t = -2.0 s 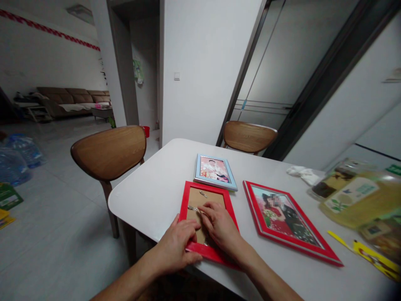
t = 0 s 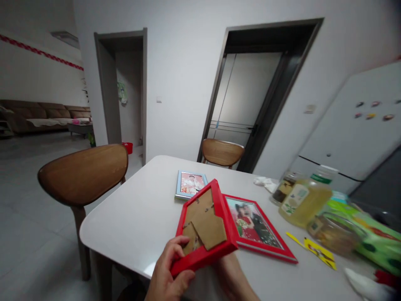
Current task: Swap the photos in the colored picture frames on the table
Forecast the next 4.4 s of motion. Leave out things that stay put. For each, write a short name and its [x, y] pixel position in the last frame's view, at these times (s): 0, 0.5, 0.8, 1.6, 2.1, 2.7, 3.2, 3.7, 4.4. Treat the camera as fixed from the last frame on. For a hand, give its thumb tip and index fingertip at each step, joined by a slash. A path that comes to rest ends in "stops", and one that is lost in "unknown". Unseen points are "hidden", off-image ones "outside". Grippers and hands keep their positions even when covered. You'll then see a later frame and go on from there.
red picture frame with purple wedding photo: [204, 226] [248, 210] [254, 218] stops
light blue picture frame: [192, 184] [192, 184] [192, 184] [194, 186] [201, 209] [200, 242] [192, 239] [191, 244] [190, 240]
larger brown backing board with stand: hidden hidden hidden hidden hidden [222, 249] [208, 243] [192, 241] [188, 238]
pink portrait photo with cream backing paper: [192, 184] [192, 184] [192, 184] [194, 185] [204, 211] hidden hidden hidden hidden
left hand: [192, 273]/[185, 265] [240, 225]/[229, 200] [244, 236]/[238, 215] [185, 208]/[182, 207] [199, 229]/[189, 211] [213, 293]/[217, 268] unknown
right hand: [213, 233]/[206, 233] [267, 216]/[261, 210] [271, 217]/[269, 213] [191, 202]/[189, 198] [198, 241]/[201, 221] [217, 252]/[217, 238] [214, 244]/[210, 234] [208, 235]/[201, 235] [172, 231]/[172, 236]

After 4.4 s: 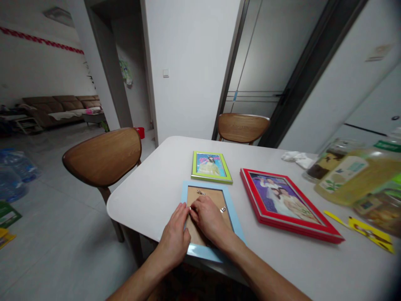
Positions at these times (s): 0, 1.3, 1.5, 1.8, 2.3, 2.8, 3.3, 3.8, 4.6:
light blue picture frame: [210, 217] [212, 220] [215, 224] [215, 224] [218, 223] [221, 227] stops
larger brown backing board with stand: [210, 217] [213, 216] [212, 212] [183, 204] [165, 216] [155, 217] stops
pink portrait photo with cream backing paper: hidden hidden hidden [218, 221] [217, 221] [211, 207] [181, 212] [182, 214] [223, 224]
left hand: [183, 230]/[190, 208] [188, 227]/[189, 206] [194, 217]/[192, 205] [168, 198]/[168, 202] [149, 204]/[147, 193] [223, 234]/[231, 208] [162, 220]/[163, 207] [184, 245]/[188, 217] [199, 227]/[193, 204]
right hand: [190, 209]/[191, 213] [216, 228]/[210, 213] [216, 223]/[208, 208] [222, 215]/[221, 201] [241, 219]/[242, 201] [238, 213]/[243, 193] [241, 224]/[243, 211] [206, 216]/[204, 199] [237, 214]/[241, 200]

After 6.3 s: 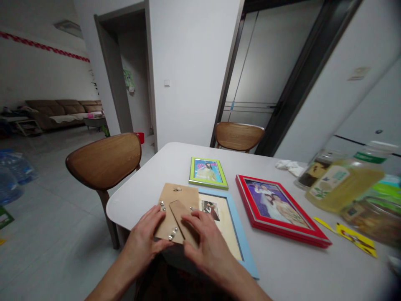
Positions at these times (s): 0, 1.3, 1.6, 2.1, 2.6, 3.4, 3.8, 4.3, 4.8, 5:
light blue picture frame: [216, 228] [210, 220] [212, 221] [214, 221] [223, 223] [210, 219] [209, 221] [211, 222] [211, 223] [211, 203]
larger brown backing board with stand: [179, 214] [209, 216] [211, 218] [220, 220] [238, 227] [209, 214] [208, 217] [209, 217] [210, 221] [211, 202]
left hand: [169, 241]/[167, 215] [205, 268]/[200, 249] [204, 268]/[200, 249] [203, 259]/[198, 247] [209, 255]/[205, 226] [206, 264]/[200, 249] [204, 267]/[199, 250] [203, 269]/[199, 251] [209, 265]/[202, 246] [207, 242]/[198, 239]
right hand: [191, 244]/[182, 221] [219, 245]/[209, 233] [229, 221]/[223, 221] [230, 219]/[225, 221] [225, 217]/[224, 214] [193, 218]/[194, 227] [192, 219]/[192, 228] [204, 195]/[205, 199] [223, 194]/[223, 191] [230, 208]/[222, 206]

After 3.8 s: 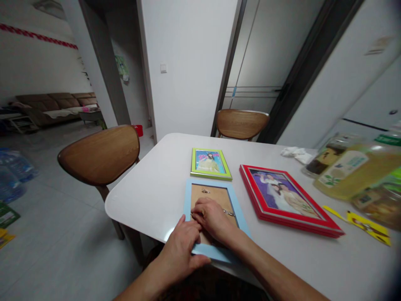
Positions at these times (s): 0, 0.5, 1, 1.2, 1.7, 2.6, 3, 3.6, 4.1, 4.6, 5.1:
light blue picture frame: [213, 217] [215, 218] [214, 218] [214, 198] [211, 208] [266, 193] [288, 189] [286, 192] stops
lime green picture frame: [210, 163] [210, 163] [210, 163] [210, 163] [210, 163] [210, 163] [210, 163] [207, 179] [203, 218] [200, 200] [208, 205]
larger brown backing board with stand: [213, 216] [215, 217] [214, 217] [213, 197] hidden hidden hidden hidden hidden hidden hidden
pink portrait photo with cream backing paper: hidden hidden hidden hidden [211, 206] [265, 191] [288, 188] [286, 191] stops
blue photo of woman in gown with cream backing paper: [210, 162] [210, 162] [210, 162] [210, 162] [210, 162] [210, 162] [210, 162] [206, 178] [203, 215] hidden hidden
left hand: [209, 264]/[203, 246] [207, 266]/[202, 247] [214, 263]/[206, 243] [212, 243]/[202, 238] [187, 219]/[177, 200] [254, 236]/[234, 192] [278, 216]/[267, 181] [219, 212]/[210, 195] [219, 263]/[222, 252] [189, 222]/[176, 198] [191, 238]/[183, 212]
right hand: [194, 214]/[195, 223] [206, 188]/[207, 191] [227, 187]/[226, 183] [235, 202]/[226, 199] [233, 207]/[230, 195] [296, 204]/[294, 186] [319, 195]/[311, 185] [233, 210]/[228, 196] [240, 214]/[238, 199] [205, 233]/[204, 208] [214, 242]/[210, 218]

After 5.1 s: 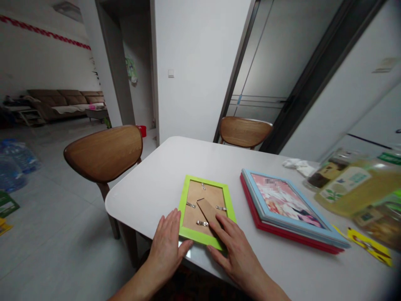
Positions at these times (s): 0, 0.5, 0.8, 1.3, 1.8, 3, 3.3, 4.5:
lime green picture frame: [207, 209] [207, 211] [208, 209] [207, 213] [210, 211] [211, 228] [209, 211] [213, 216]
smaller brown backing board with stand: [206, 208] [207, 209] [208, 208] [206, 211] [208, 211] [194, 198] [169, 200] [159, 203]
blue photo of woman in gown with cream backing paper: hidden hidden hidden hidden hidden hidden [209, 209] [177, 196]
left hand: [188, 240]/[182, 214] [197, 245]/[193, 230] [196, 246]/[192, 234] [196, 245]/[191, 233] [195, 246]/[191, 232] [182, 199]/[181, 191] [159, 201]/[159, 198] [168, 203]/[166, 188]
right hand: [211, 246]/[208, 222] [198, 214]/[194, 210] [191, 200]/[190, 203] [226, 208]/[219, 206] [204, 187]/[202, 187] [210, 205]/[207, 193] [229, 216]/[231, 203] [233, 216]/[238, 199]

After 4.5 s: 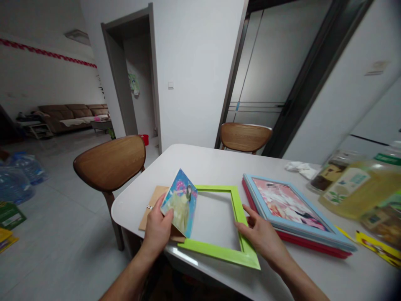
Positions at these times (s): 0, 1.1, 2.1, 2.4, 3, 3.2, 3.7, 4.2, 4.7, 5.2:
smaller brown backing board with stand: [157, 211] [157, 211] [157, 211] [157, 211] [157, 211] [157, 211] [157, 211] [155, 213] [186, 209] [207, 213]
blue photo of woman in gown with cream backing paper: [180, 202] [184, 212] [221, 224] [218, 221] [215, 220] [215, 220] [211, 219] [214, 221] [214, 221] hidden
left hand: [172, 209]/[170, 194] [186, 243]/[184, 213] [202, 231]/[200, 211] [208, 242]/[206, 220] [213, 241]/[210, 220] [211, 229]/[208, 209] [198, 216]/[194, 196] [156, 233]/[153, 214] [200, 244]/[194, 206] [210, 240]/[208, 219]
right hand: [236, 220]/[241, 203] [196, 211]/[189, 205] [234, 216]/[224, 201] [231, 213]/[223, 199] [226, 207]/[225, 203] [223, 210]/[224, 210] [214, 212]/[214, 206] [162, 232]/[162, 214] [213, 230]/[205, 217] [223, 234]/[216, 223]

